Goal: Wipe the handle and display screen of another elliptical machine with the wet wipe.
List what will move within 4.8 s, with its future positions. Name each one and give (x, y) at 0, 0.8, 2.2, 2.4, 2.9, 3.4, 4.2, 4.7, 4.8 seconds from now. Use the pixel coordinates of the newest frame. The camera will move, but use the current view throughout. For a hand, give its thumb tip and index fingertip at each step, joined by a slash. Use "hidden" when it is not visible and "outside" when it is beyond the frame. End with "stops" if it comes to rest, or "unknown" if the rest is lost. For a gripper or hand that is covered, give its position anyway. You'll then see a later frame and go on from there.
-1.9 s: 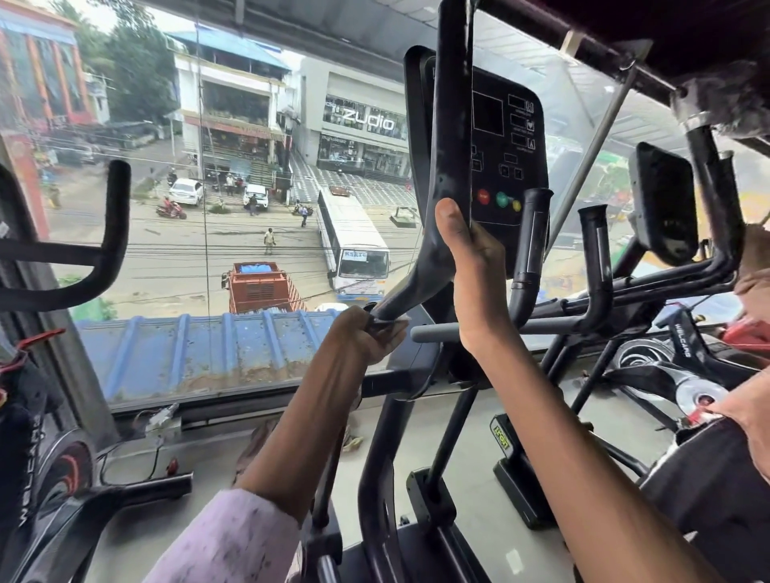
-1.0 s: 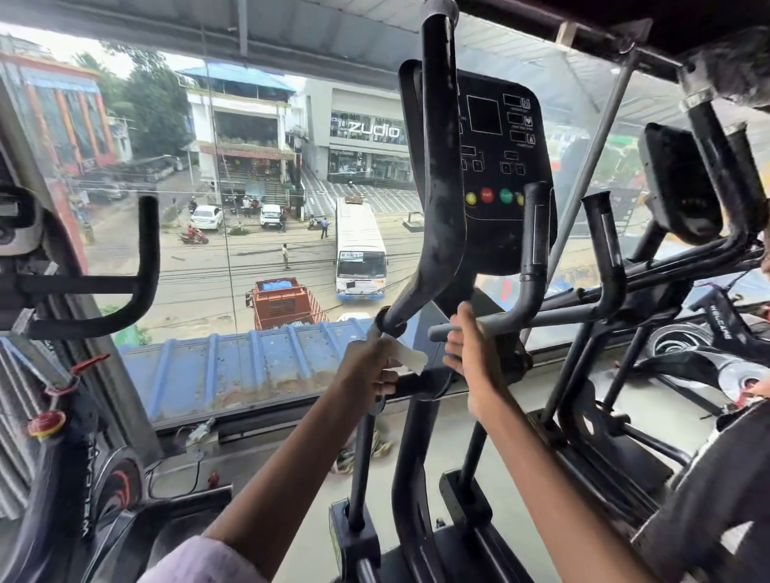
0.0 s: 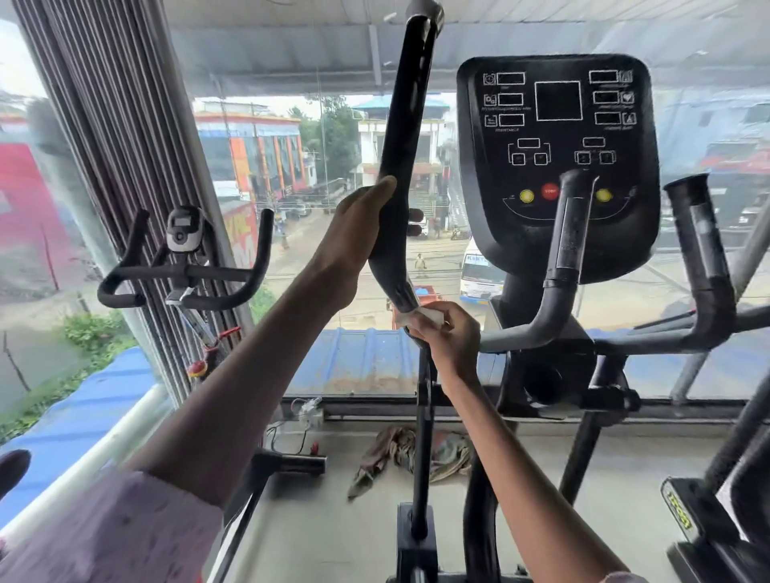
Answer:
left hand: (389, 182)/(406, 193) (360, 185)/(402, 208) (405, 345)/(413, 309) (415, 350)/(418, 307) (387, 356)/(401, 311) (374, 346)/(382, 317) (388, 261)/(417, 303) (390, 272)/(422, 288) (394, 273)/(423, 291)

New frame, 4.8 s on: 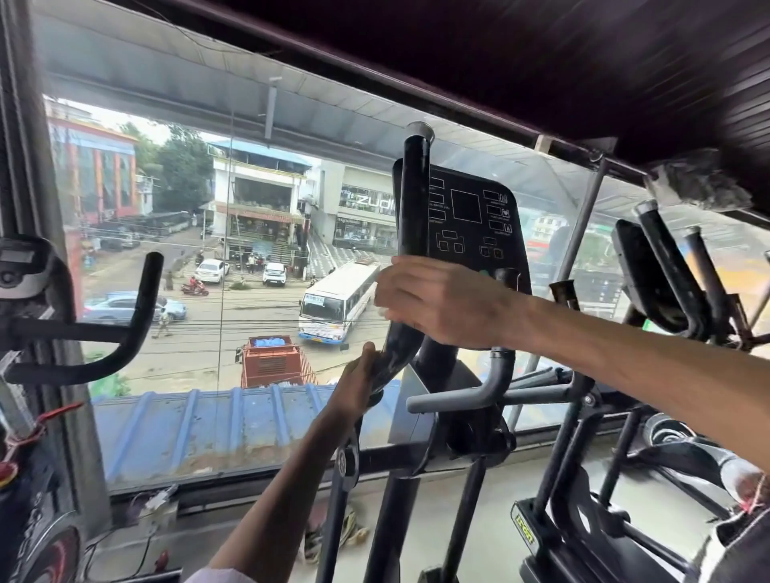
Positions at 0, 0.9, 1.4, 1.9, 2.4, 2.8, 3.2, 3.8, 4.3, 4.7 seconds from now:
white wet wipe: hidden hidden (423, 303) (409, 312) (420, 327) (427, 338) (531, 353) (546, 267) (525, 269) (522, 268)
left hand: (373, 345)/(395, 361) (379, 348)/(396, 369) (376, 348)/(395, 370) (375, 347)/(391, 369) (363, 247)/(395, 276) (338, 336)/(351, 342) (473, 369)/(469, 378) (532, 294)/(501, 312) (507, 320)/(501, 316) (508, 320)/(503, 318)
right hand: (385, 302)/(385, 292) (425, 301)/(403, 290) (458, 309)/(434, 292) (461, 318)/(430, 295) (436, 219)/(425, 173) (472, 351)/(439, 333) (528, 356)/(530, 340) (549, 271)/(541, 262) (528, 272)/(514, 266) (531, 271)/(515, 264)

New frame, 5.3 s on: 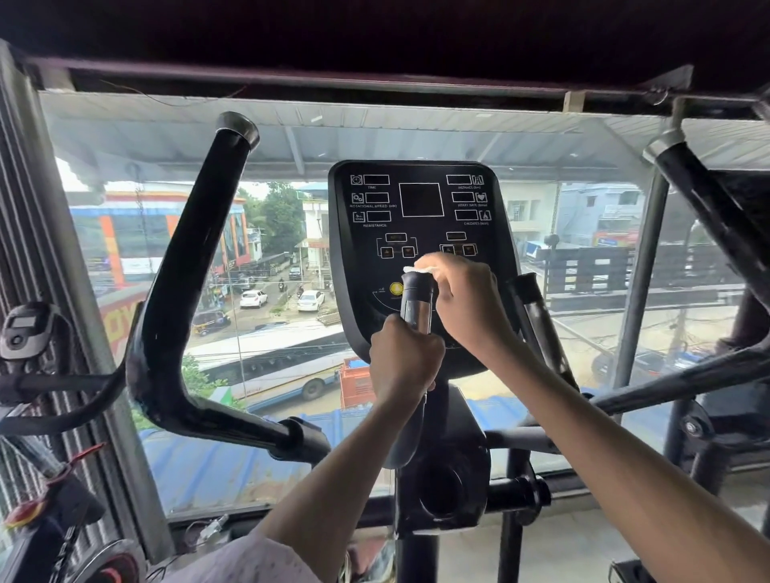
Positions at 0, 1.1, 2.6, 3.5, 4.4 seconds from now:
white wet wipe: (416, 269) hidden (438, 300) (434, 299) hidden
left hand: (423, 342)/(418, 340) (242, 241)/(190, 178) (221, 236)/(202, 198) (220, 233)/(196, 197) (218, 237)/(196, 204)
right hand: (444, 278)/(415, 260) (441, 295)/(450, 288) (459, 245)/(420, 281) (473, 250)/(400, 286) (394, 385)/(401, 304)

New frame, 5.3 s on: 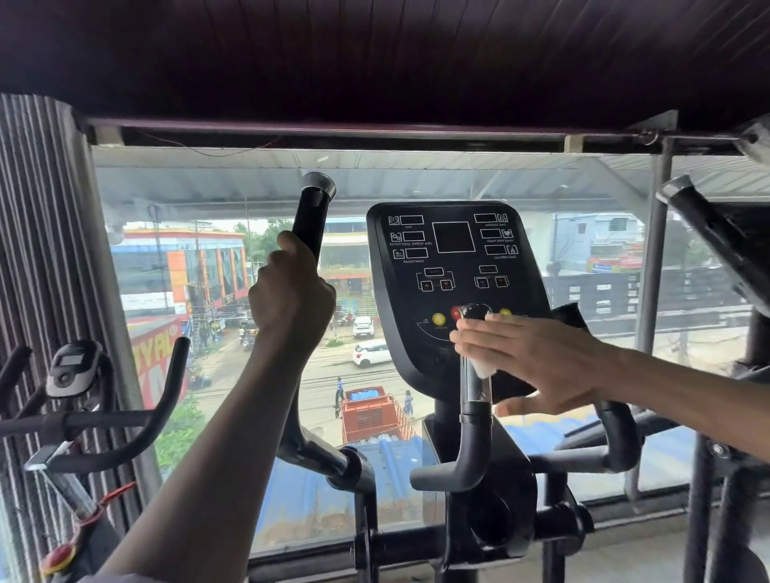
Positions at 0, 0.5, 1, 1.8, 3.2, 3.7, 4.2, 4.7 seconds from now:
white wet wipe: (482, 363) (479, 371) (470, 382) (462, 393) hidden (494, 358) (498, 375) (493, 383)
right hand: (489, 406)/(460, 338) (476, 407)/(455, 344) (462, 414)/(460, 356) (437, 419)/(481, 360) (520, 301)/(450, 337) (533, 314)/(456, 349) (551, 328)/(466, 364) (491, 357)/(465, 373)

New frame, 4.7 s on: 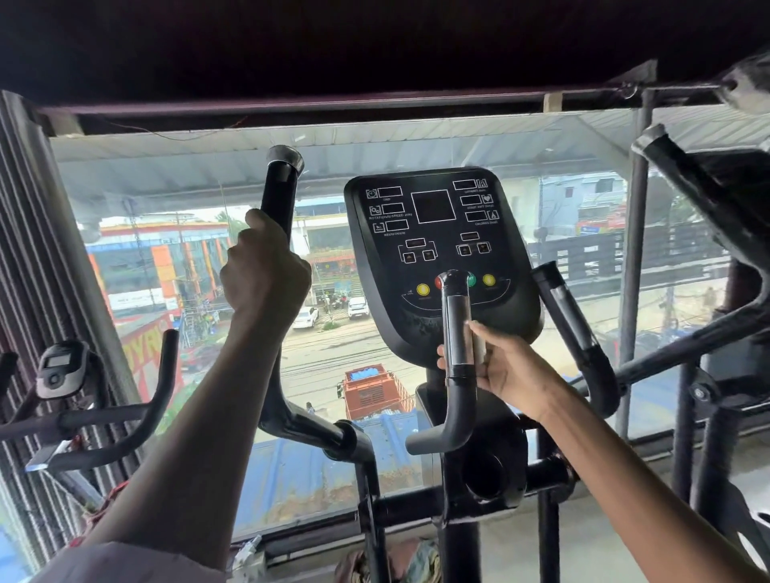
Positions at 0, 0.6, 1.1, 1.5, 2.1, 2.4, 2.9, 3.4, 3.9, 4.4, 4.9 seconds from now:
white wet wipe: (476, 346) (478, 399) (484, 441) (478, 447) (459, 459) (458, 472) (449, 468) (435, 469) hidden hidden hidden
left hand: (281, 255)/(260, 230) (286, 255)/(256, 224) (449, 349)/(432, 355) (468, 357)/(452, 345) stops
right hand: (473, 322)/(449, 340) (469, 429)/(484, 389) (476, 442)/(482, 410) (475, 460)/(479, 425) (463, 475)/(464, 436) (459, 488)/(466, 449) (449, 481)/(452, 447) (436, 474)/(437, 447) (426, 463)/(418, 459) (435, 478)/(427, 467) (442, 446)/(428, 428)

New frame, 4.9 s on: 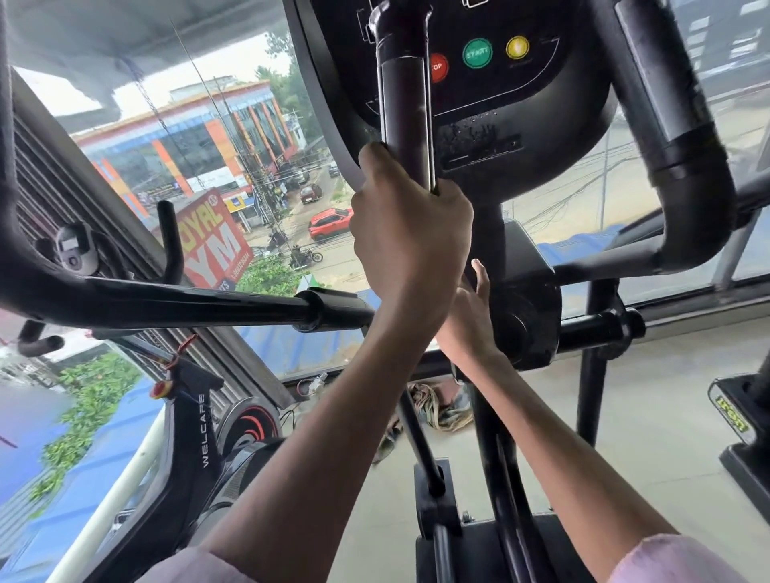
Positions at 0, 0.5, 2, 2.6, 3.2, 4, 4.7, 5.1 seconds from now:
white wet wipe: hidden hidden (419, 305) (418, 308) (417, 310) (423, 314) (419, 325) (416, 326)
right hand: (443, 310)/(425, 290) (447, 311)/(425, 302) (435, 319)/(415, 286) (437, 321)/(424, 283) (417, 341)/(428, 298) (415, 350)/(425, 317) (418, 328)/(416, 320) (414, 330)/(413, 322)

